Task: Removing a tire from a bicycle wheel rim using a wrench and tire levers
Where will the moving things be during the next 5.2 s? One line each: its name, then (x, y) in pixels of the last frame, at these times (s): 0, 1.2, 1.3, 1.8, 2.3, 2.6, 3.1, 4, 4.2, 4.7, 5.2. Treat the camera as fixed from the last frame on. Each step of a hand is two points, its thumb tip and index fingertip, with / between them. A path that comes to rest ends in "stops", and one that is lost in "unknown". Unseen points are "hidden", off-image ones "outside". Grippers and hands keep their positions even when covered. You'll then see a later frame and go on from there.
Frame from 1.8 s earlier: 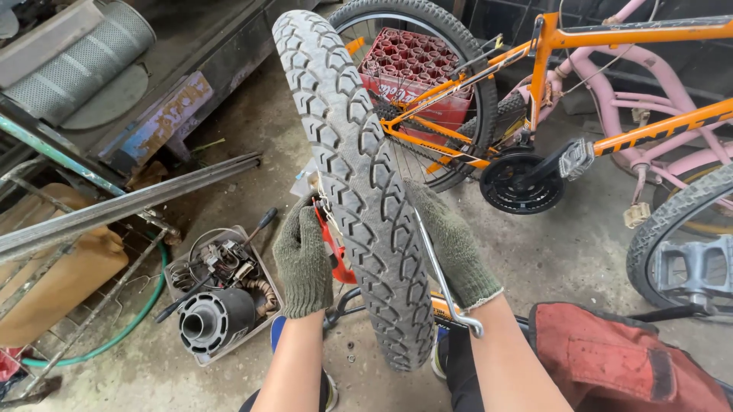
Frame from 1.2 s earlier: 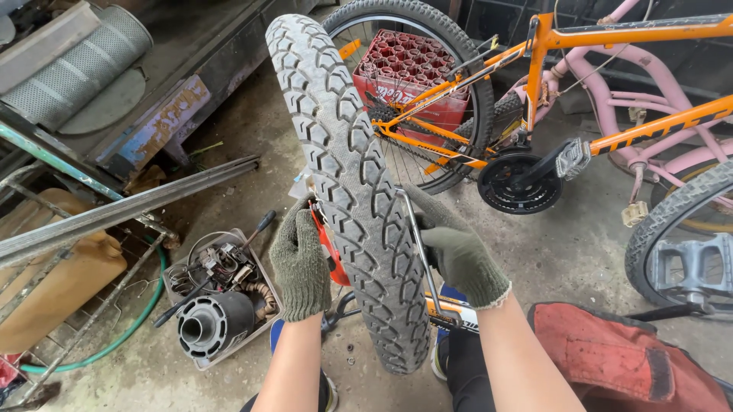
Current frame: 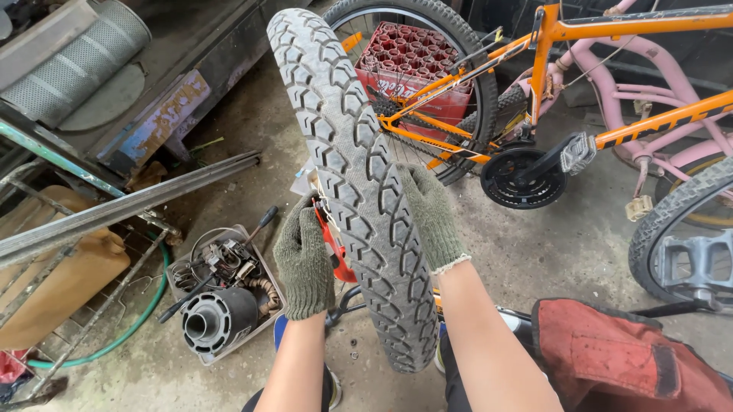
silver offset ring wrench: hidden (467, 235) (462, 266) (437, 234) (412, 203) (397, 184) (382, 107) (432, 249) (431, 244) (403, 214) (397, 173)
right hand: (401, 168)/(400, 163) (420, 204)/(421, 191) (419, 209)/(418, 198) (423, 224)/(408, 223) (408, 232)/(402, 211) (405, 195)/(402, 183) (391, 147)/(391, 135) (424, 215)/(404, 177) (422, 184)/(407, 194) (400, 195)/(400, 169) (401, 176)/(386, 162)

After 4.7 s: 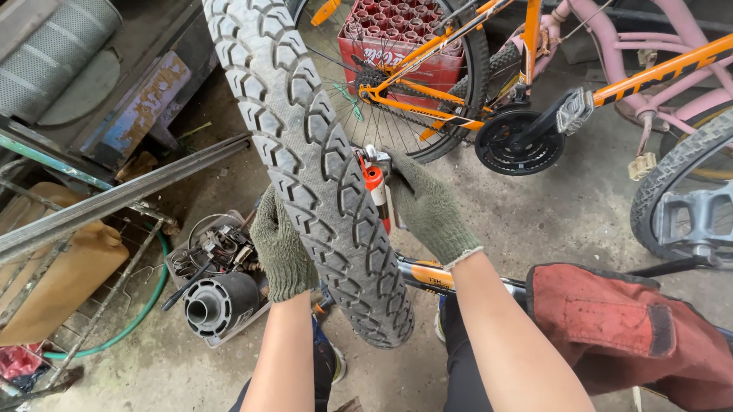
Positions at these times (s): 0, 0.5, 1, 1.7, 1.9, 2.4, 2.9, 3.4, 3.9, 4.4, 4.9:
silver offset ring wrench: (388, 197) (380, 154) (366, 79) (423, 103) (438, 229) (425, 225) (390, 166) (382, 150) (370, 86) (408, 81) (433, 229)
left hand: (287, 197)/(288, 180) (290, 183)/(293, 178) stops
right hand: (385, 177)/(384, 149) (385, 157)/(369, 143) (375, 133)/(388, 104) (403, 169)/(403, 137) (419, 180)/(413, 166) (396, 178)/(397, 166) (391, 186)/(389, 172) (402, 136)/(374, 128) (375, 134)/(387, 109) (392, 144)/(395, 125) (398, 188)/(390, 160)

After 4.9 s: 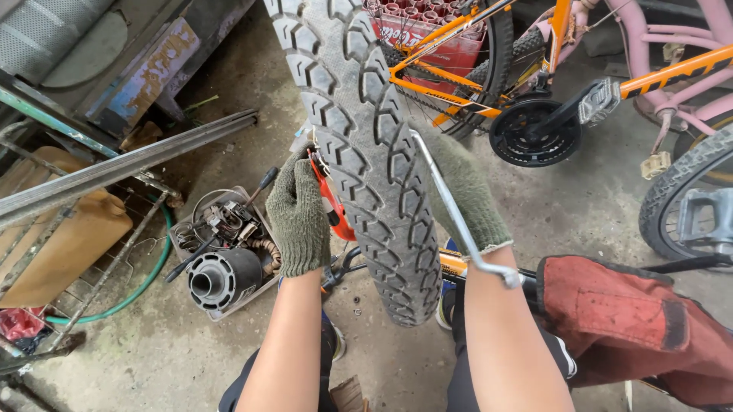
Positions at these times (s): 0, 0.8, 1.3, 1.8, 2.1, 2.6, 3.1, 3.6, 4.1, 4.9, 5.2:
silver offset ring wrench: (451, 206) (436, 221) (408, 135) (405, 110) (403, 92) (399, 57) (442, 78) (437, 212) (410, 153) (404, 134) (408, 107)
left hand: (307, 156)/(310, 145) (305, 158)/(304, 144) (306, 156)/(308, 144) (305, 157)/(309, 146) (303, 168)/(307, 150) (307, 168)/(310, 149) (303, 155)/(306, 146) (305, 152)/(306, 141) (308, 169)/(302, 161) (329, 177)/(322, 166) (314, 160)/(311, 148)
right hand: (417, 162)/(410, 133) (415, 167)/(406, 147) (408, 154)/(403, 136) (409, 120)/(411, 112) (405, 116)/(409, 91) (405, 118)/(405, 85) (418, 134)/(425, 110) (412, 187)/(408, 151) (411, 173)/(407, 148) (413, 140)/(396, 118) (413, 114)/(411, 110)

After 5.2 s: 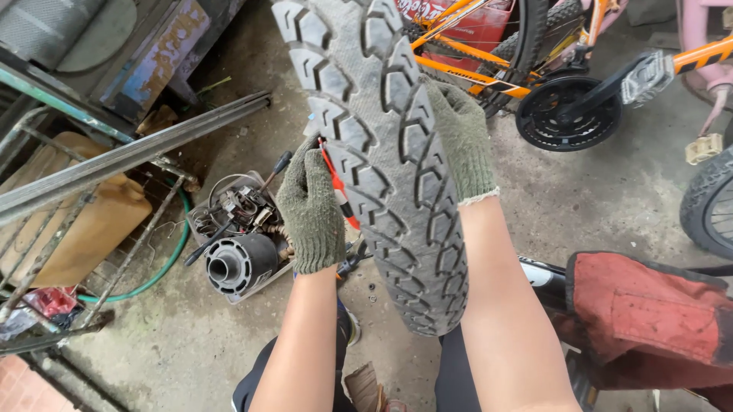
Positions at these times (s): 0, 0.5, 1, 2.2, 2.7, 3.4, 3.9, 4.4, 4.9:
silver offset ring wrench: (423, 85) (432, 24) (505, 210) hidden hidden hidden (501, 77) (479, 240) hidden
left hand: (322, 146)/(318, 132) (314, 158)/(317, 136) (313, 158)/(315, 135) (309, 145)/(315, 136) (309, 148)/(312, 136) (304, 152)/(308, 143) (307, 155)/(314, 147) (312, 161)/(316, 144) (306, 151)/(312, 141)
right hand: (429, 92)/(427, 88) (421, 92)/(431, 47) (461, 138)/(470, 112) (434, 150)/(430, 112) (443, 138)/(435, 114) (421, 98)/(420, 85) (432, 137)/(433, 103) (441, 187)/(429, 142) (437, 160)/(438, 130)

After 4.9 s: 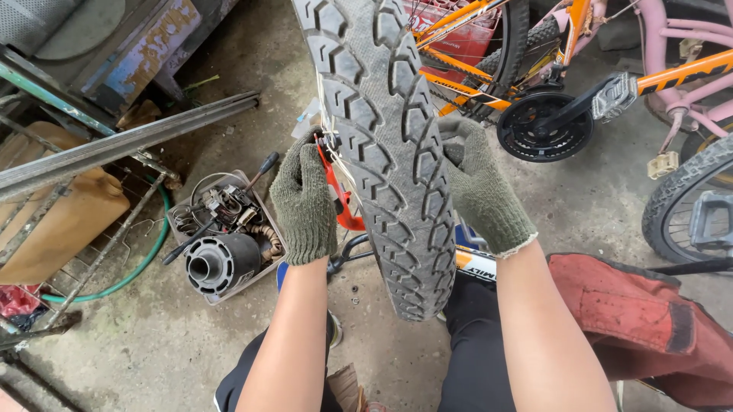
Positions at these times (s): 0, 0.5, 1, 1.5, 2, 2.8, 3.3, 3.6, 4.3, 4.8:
silver offset ring wrench: hidden hidden hidden (418, 38) (504, 178) (484, 204) (485, 162) (492, 157) (502, 148) (491, 144)
left hand: (307, 138)/(313, 130) (310, 137)/(314, 127) (308, 136)/(312, 127) (312, 151)/(317, 133) (309, 137)/(313, 122) (308, 134)/(312, 123) (311, 136)/(316, 129) (314, 131)/(317, 125) (321, 142)/(317, 135) (320, 148)/(317, 138)
right hand: (431, 153)/(433, 125) (438, 137)/(440, 119) (434, 115)/(435, 103) (420, 95)/(423, 65) (421, 130)/(430, 117) (459, 132)/(435, 120) (454, 138)/(461, 128) (458, 133)/(453, 116) (465, 99)/(458, 91) (416, 108)/(426, 89)

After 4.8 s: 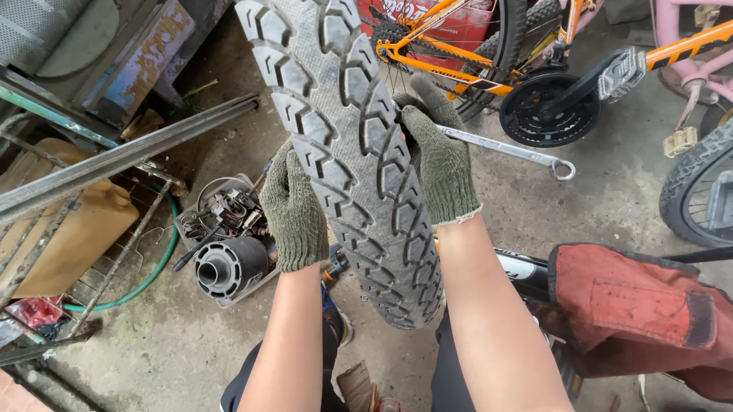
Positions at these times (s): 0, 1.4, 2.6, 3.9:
silver offset ring wrench: (487, 143) (499, 105) (422, 119) (419, 109)
left hand: (303, 156)/(301, 144) (299, 165)/(297, 144) (321, 164)/(311, 150) (308, 169)/(310, 156)
right hand: (404, 107)/(415, 86) (473, 100)/(471, 96) (408, 130)/(408, 131) (398, 128)/(394, 127)

